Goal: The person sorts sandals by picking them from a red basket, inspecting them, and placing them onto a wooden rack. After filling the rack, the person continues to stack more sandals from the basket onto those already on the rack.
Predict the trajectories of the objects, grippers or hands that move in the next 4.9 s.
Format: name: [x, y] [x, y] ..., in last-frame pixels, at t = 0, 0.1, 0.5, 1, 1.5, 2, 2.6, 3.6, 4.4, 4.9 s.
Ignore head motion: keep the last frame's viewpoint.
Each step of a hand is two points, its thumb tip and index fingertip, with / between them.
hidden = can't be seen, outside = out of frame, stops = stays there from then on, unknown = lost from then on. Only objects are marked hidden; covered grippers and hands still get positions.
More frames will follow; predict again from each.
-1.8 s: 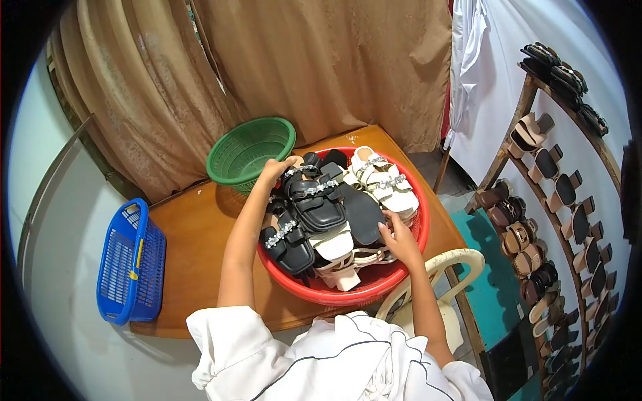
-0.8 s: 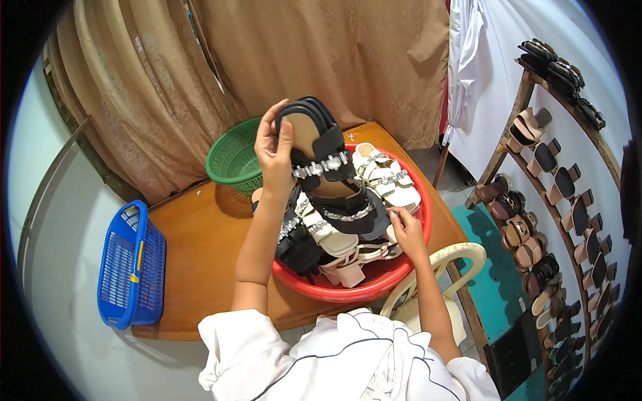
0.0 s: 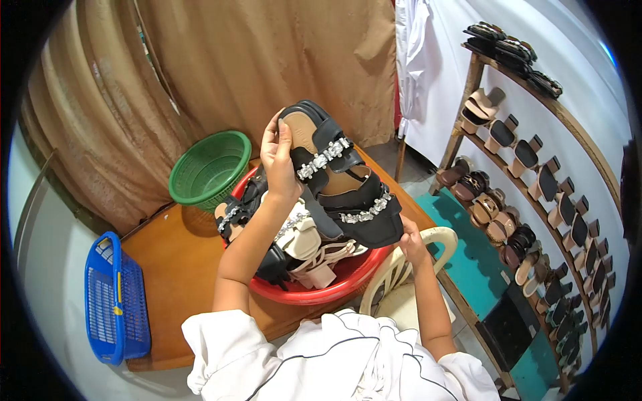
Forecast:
black rhinestone sandals: [339, 178] [354, 177] [430, 178] [546, 128] [552, 68] [544, 72] stops
black rhinestone sandals: [241, 226] [241, 226] [241, 226] [241, 226] [241, 226] [241, 226] [241, 226] [248, 240] [230, 227] [264, 220]
left hand: [283, 123]/[286, 113] [302, 118]/[305, 108] [402, 125]/[395, 102] [473, 178]/[488, 164] [436, 141]/[453, 131] [421, 129]/[441, 122] [355, 104]/[375, 90] [221, 216]/[214, 213] [199, 216]/[185, 203] [225, 202]/[216, 188]
right hand: [405, 238]/[382, 212] [413, 241]/[390, 217] [462, 240]/[450, 225] [554, 202]/[546, 183] [562, 78]/[554, 78] [554, 72]/[548, 91] [394, 170]/[390, 171] [335, 246]/[331, 231] [339, 244]/[335, 232] [321, 261]/[318, 237]

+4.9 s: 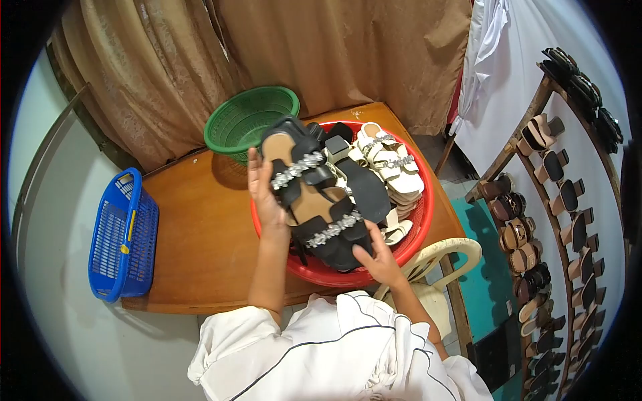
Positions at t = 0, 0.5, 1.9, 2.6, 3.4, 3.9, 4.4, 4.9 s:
black rhinestone sandals: [313, 198] [364, 186] [369, 181] stops
black gold-chain sandals: [314, 133] [314, 133] [292, 146] [342, 163] [485, 214] [616, 225] hidden [622, 173]
left hand: [266, 163]/[258, 145] [287, 163]/[277, 139] [266, 182]/[278, 159] [287, 217]/[300, 212] [396, 201]/[407, 169] [460, 214]/[486, 190] [469, 223]/[492, 194] [462, 210]/[479, 173]
right hand: [355, 249]/[356, 222] [381, 213]/[381, 202] [390, 227]/[395, 211] [438, 207]/[425, 193] [514, 274]/[508, 255] [594, 276]/[598, 265] unknown

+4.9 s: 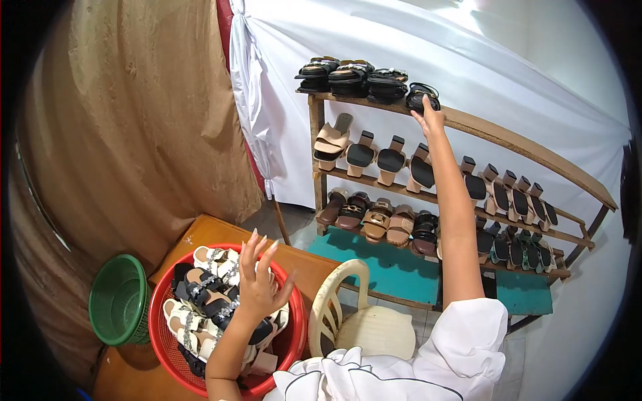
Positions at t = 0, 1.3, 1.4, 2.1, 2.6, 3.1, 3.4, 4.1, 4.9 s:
black rhinestone sandals: [215, 301] [215, 301] [215, 301] [225, 306] [226, 305] [225, 304] [230, 291] [397, 166] [427, 86]
left hand: [291, 274]/[274, 246] [175, 252]/[147, 237] [171, 252]/[144, 238] [195, 275]/[183, 270] [187, 269]/[187, 269] [192, 269]/[185, 262] [195, 251]/[187, 239] [378, 205]/[370, 177] [355, 177]/[345, 160]
right hand: [423, 95]/[430, 108] [253, 310]/[253, 300] [258, 313]/[257, 304] [255, 340]/[252, 307] [256, 340]/[253, 307] [260, 344]/[252, 310] [270, 336]/[264, 302] [398, 226]/[412, 202] [427, 85]/[427, 87]

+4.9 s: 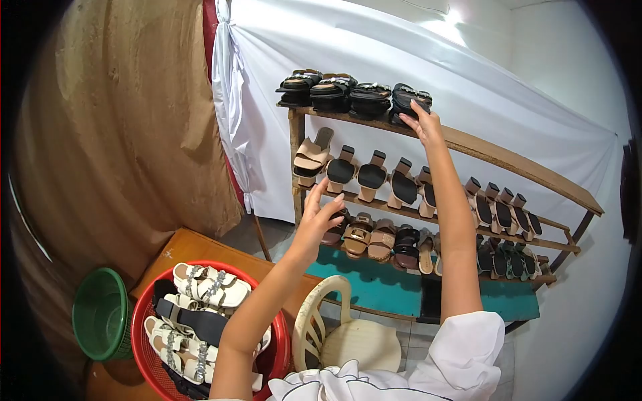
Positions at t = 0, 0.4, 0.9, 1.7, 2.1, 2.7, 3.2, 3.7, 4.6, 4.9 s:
black rhinestone sandals: [185, 384] [185, 384] [185, 384] [185, 384] [185, 384] [185, 384] [195, 393] [172, 385] [186, 343] [200, 331]
left hand: [335, 199]/[325, 180] [324, 205]/[312, 182] [305, 209]/[296, 187] [136, 325]/[131, 310] [162, 377]/[144, 363] outside/[208, 390] outside/[192, 390] [155, 383]/[144, 369] [128, 340]/[136, 325] [134, 334]/[146, 315]
right hand: [411, 100]/[411, 103] [409, 96]/[408, 105] [402, 123]/[419, 125] [217, 337]/[217, 308] [224, 367]/[208, 338] [238, 380]/[212, 362] [239, 373]/[213, 364] [240, 377]/[218, 367] [248, 356]/[233, 343] [263, 343]/[251, 331]

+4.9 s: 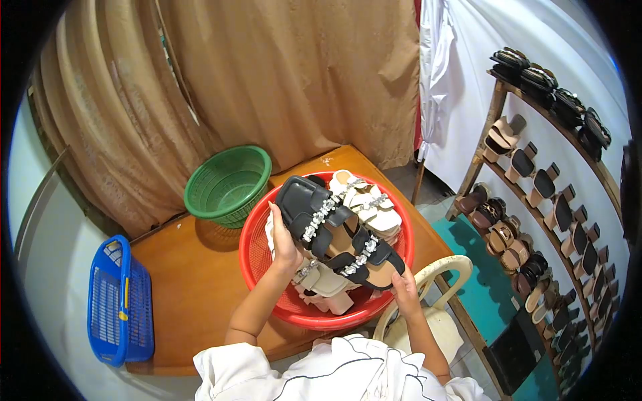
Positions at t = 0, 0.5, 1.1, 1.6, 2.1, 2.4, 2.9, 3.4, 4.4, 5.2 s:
black rhinestone sandals: [338, 234] [383, 235] [480, 236] [548, 281] [580, 269] [592, 266] hidden hidden [625, 178] [580, 148]
left hand: [271, 204]/[296, 194] [330, 195]/[340, 187] [428, 198]/[431, 201] [509, 265]/[508, 265] [534, 294]/[533, 285] [551, 302]/[551, 288] [588, 258]/[593, 221] [597, 178]/[610, 146] [597, 180]/[610, 146] [526, 198]/[527, 151]
right hand: [391, 274]/[385, 258] [420, 283]/[419, 270] [502, 300]/[495, 284] [564, 292]/[560, 287] [553, 305]/[554, 293] [551, 309]/[557, 295] [606, 272]/[605, 260] [626, 179]/[617, 185] [623, 180]/[613, 183] [544, 194]/[540, 190]

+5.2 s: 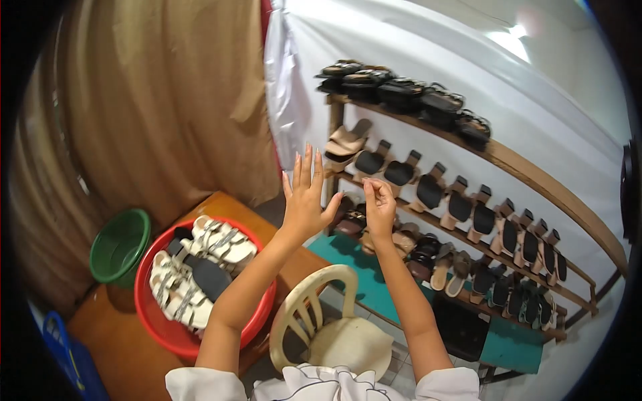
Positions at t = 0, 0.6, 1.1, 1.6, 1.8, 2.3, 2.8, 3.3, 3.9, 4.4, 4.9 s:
white block-heel sandals with black soles: [204, 272] [204, 272] [204, 272] [204, 272] [204, 272] [202, 272] [202, 252] [203, 277] stops
black flat sandal: [182, 234] [182, 234] [182, 234] [182, 234] [182, 234] [182, 234] [182, 234] [182, 234] [183, 235] [175, 215] [189, 205]
left hand: [337, 195]/[317, 153] [187, 292]/[157, 279] [174, 313]/[154, 309] [178, 301]/[159, 295] [174, 294]/[149, 287] [170, 294]/[161, 289] [171, 296]/[164, 295] [168, 291]/[150, 291] [182, 237]/[174, 239] [162, 209]/[161, 209] [176, 214]/[176, 209]
right hand: [366, 184]/[364, 182] [218, 289]/[215, 283] [225, 294]/[220, 278] [222, 301]/[217, 287] [223, 302]/[217, 286] [220, 282]/[221, 265] [232, 273]/[232, 253] [226, 286]/[225, 272] [223, 292]/[218, 280] [221, 289]/[216, 277] [232, 279]/[233, 265]

